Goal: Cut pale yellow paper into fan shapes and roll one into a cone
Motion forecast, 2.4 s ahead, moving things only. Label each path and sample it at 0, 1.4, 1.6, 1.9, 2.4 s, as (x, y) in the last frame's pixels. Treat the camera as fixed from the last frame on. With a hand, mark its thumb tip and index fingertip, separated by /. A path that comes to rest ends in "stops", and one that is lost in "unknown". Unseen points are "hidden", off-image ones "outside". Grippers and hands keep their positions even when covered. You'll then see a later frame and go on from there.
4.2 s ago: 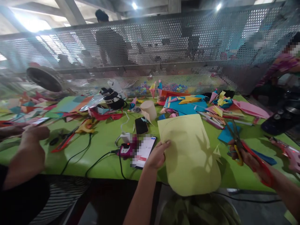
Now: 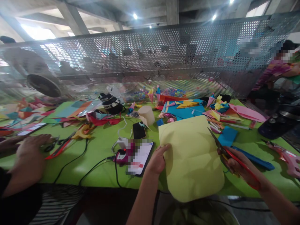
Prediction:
pale yellow paper sheet: (192, 159) (192, 159) (192, 159) (192, 160) (193, 166)
red-handled scissors: (231, 157) (236, 159) (237, 160) (237, 160) (239, 163)
left hand: (171, 145)/(172, 142) (172, 146)/(172, 143) (172, 146)/(173, 143) (173, 147)/(173, 144) (176, 149)/(177, 147)
right hand: (227, 161)/(217, 151) (228, 163)/(223, 158) (229, 163)/(224, 159) (231, 164)/(226, 160) (237, 171)/(225, 161)

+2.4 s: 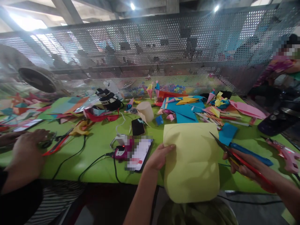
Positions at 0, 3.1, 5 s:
red-handled scissors: (238, 160) (245, 164) hidden
left hand: (175, 146)/(176, 143) (181, 143)/(184, 144) (185, 142)/(186, 146)
right hand: (236, 168)/(224, 157) (243, 170)/(230, 159) unknown

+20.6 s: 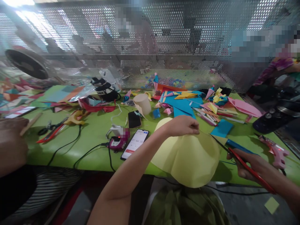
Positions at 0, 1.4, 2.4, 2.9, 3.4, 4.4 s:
pale yellow paper sheet: (186, 155) (187, 158) (186, 157) (182, 156) (184, 158) (177, 143)
red-handled scissors: (241, 161) (240, 162) (239, 160) (233, 159) (233, 159) (216, 143)
left hand: (198, 133)/(196, 134) (199, 135)/(197, 137) (198, 135)/(196, 136) (194, 134)/(192, 135) (197, 136)/(194, 137) (175, 117)/(172, 119)
right hand: (234, 172)/(228, 159) (233, 172)/(226, 154) (228, 167)/(229, 159) (227, 168)/(220, 152) (227, 167)/(221, 154) (215, 137)/(213, 131)

